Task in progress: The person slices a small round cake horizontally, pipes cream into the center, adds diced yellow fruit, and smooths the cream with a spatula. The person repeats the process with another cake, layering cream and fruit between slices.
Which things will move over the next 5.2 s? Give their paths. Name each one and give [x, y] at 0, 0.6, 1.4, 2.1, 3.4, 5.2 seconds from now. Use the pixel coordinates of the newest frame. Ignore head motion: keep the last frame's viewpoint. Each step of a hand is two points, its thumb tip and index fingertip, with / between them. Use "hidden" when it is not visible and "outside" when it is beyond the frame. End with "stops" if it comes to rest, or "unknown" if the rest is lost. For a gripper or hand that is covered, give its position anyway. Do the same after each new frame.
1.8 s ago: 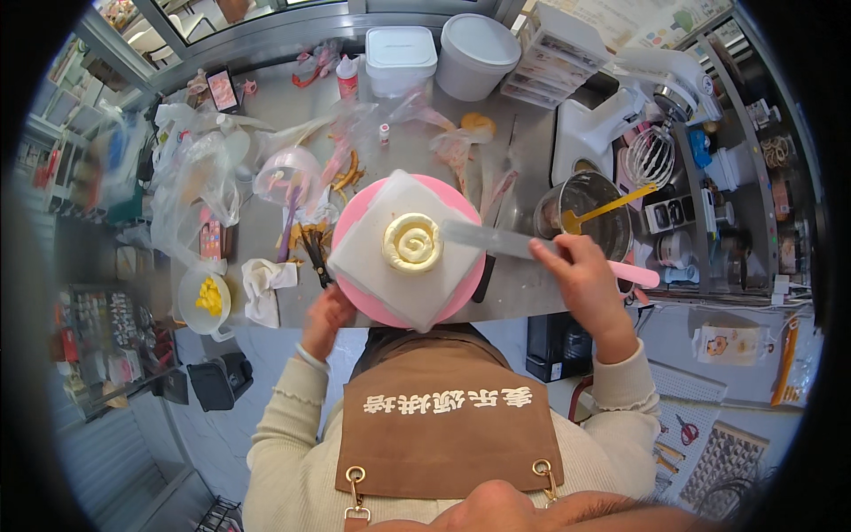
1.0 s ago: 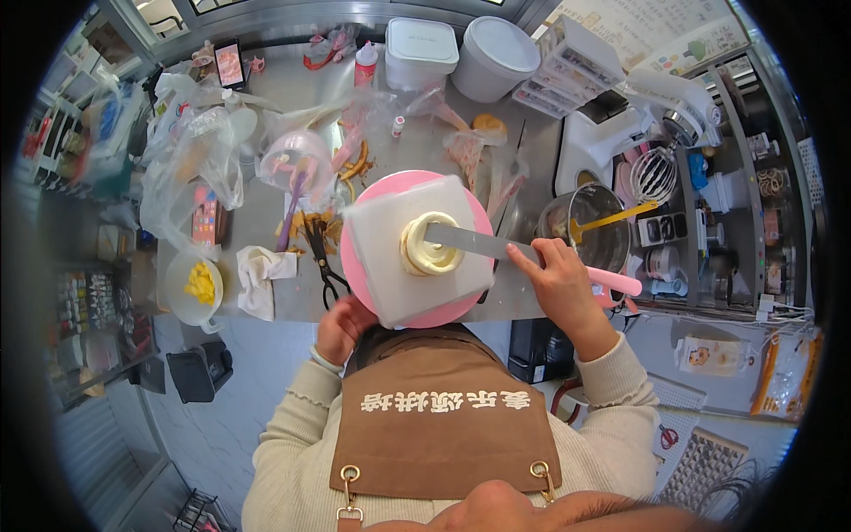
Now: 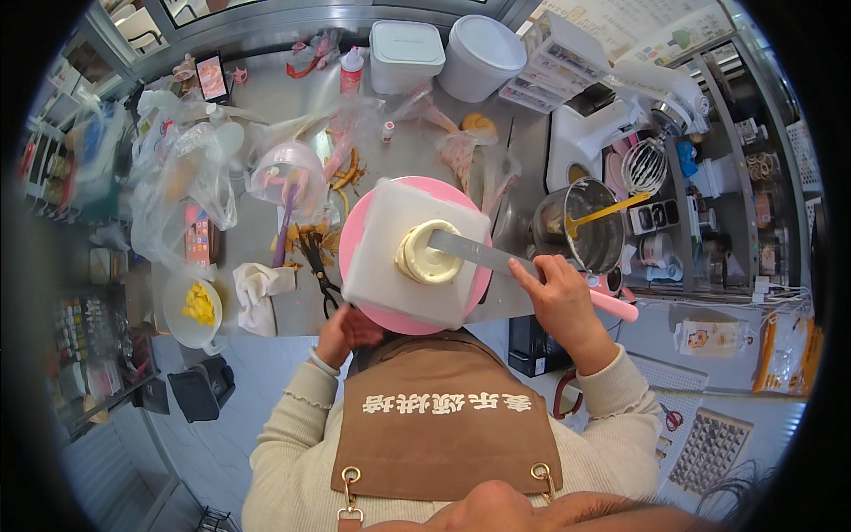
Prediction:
pink-handled icing spatula: [532, 271] [536, 300] [577, 315] [612, 233] [602, 227] [602, 227]
translucent plastic fruit bowl: [193, 309] [193, 309] [193, 309] [193, 309] [216, 317] [376, 198]
handful of diced yellow fruit: hidden hidden hidden hidden [223, 325] [393, 237]
left hand: [343, 302]/[370, 310] [322, 291]/[349, 291] [332, 292]/[356, 299] [329, 299]/[349, 303] [202, 343]/[211, 350] [348, 218]/[328, 245]
right hand: [537, 285]/[514, 262] [527, 307]/[514, 286] [565, 330]/[573, 315] [603, 236]/[610, 217] [242, 336]/[239, 331] [425, 265]/[377, 256]

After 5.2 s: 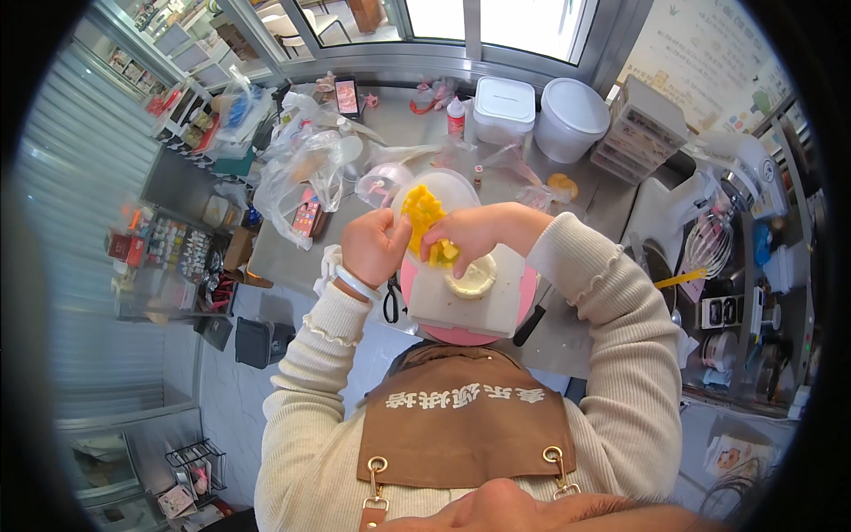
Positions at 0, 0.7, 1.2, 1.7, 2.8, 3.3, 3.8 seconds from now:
handful of diced yellow fruit: [443, 250] [456, 264] [464, 269] stops
left hand: [405, 220]/[387, 236] [420, 229]/[397, 242] [421, 228]/[397, 242] [422, 226]/[398, 240] [426, 223]/[402, 237] [414, 221]/[392, 237] [406, 229]/[386, 243]
right hand: [461, 280]/[427, 261] [462, 282]/[442, 267] [472, 279]/[458, 271] [476, 282]/[469, 270] [466, 276]/[456, 260] [471, 281]/[461, 264] [467, 287]/[456, 274]

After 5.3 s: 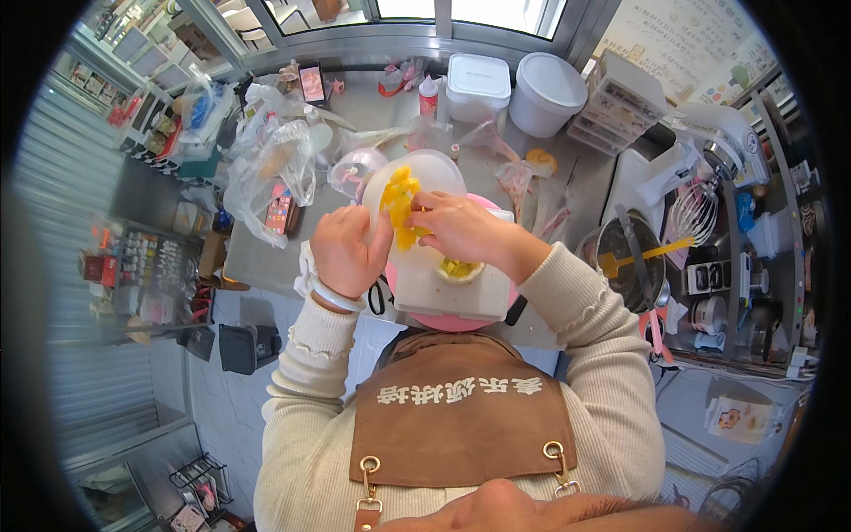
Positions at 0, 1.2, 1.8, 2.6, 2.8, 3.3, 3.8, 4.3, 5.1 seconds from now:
translucent plastic fruit bowl: [414, 201] [387, 205] [355, 222] [265, 268] [254, 280] [259, 262] stops
piping bag of white cream: [517, 184] [517, 184] [517, 184] [517, 184] [517, 184] [517, 184] [512, 196] [567, 186] [569, 385]
left hand: [385, 214]/[361, 235] [362, 208]/[345, 232] [322, 229]/[311, 254] [248, 296]/[262, 299] [249, 304]/[264, 307] [258, 280]/[274, 288] [307, 291]/[308, 300] [402, 277]/[395, 267] [551, 399]/[569, 379]
right hand: [424, 245]/[414, 230] [451, 267]/[440, 259] [450, 264]/[443, 258] [472, 256]/[454, 253] [491, 243]/[476, 235] [567, 281]/[565, 271] [515, 229]/[525, 225] [547, 210]/[552, 208] [528, 299]/[510, 299]

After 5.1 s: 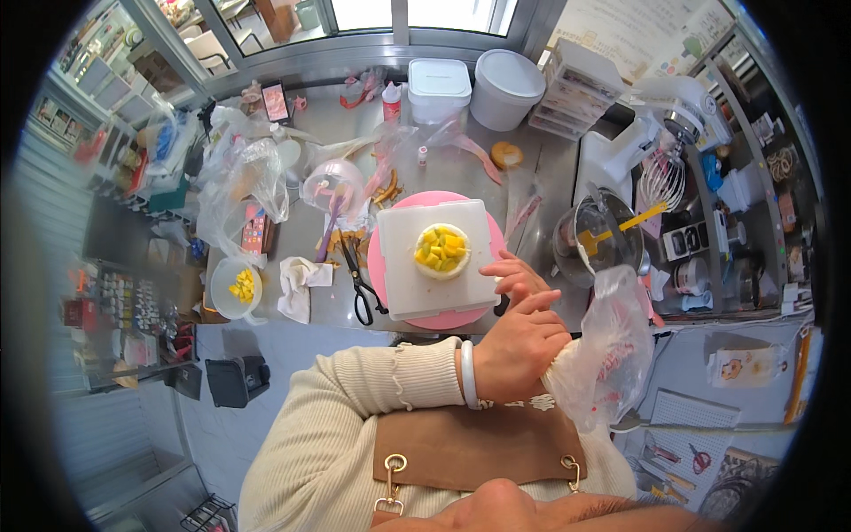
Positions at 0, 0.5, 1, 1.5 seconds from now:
handful of diced yellow fruit: [440, 249] [451, 253] [456, 252] [461, 248]
piping bag of white cream: [574, 356] [544, 259] [517, 251] [523, 239]
left hand: [561, 372]/[575, 349] [382, 308]/[393, 304] [380, 307]/[401, 309] [370, 301]/[391, 305]
right hand: [519, 281]/[500, 285] [529, 229]/[501, 270] [511, 223]/[497, 265] [510, 212]/[503, 254]

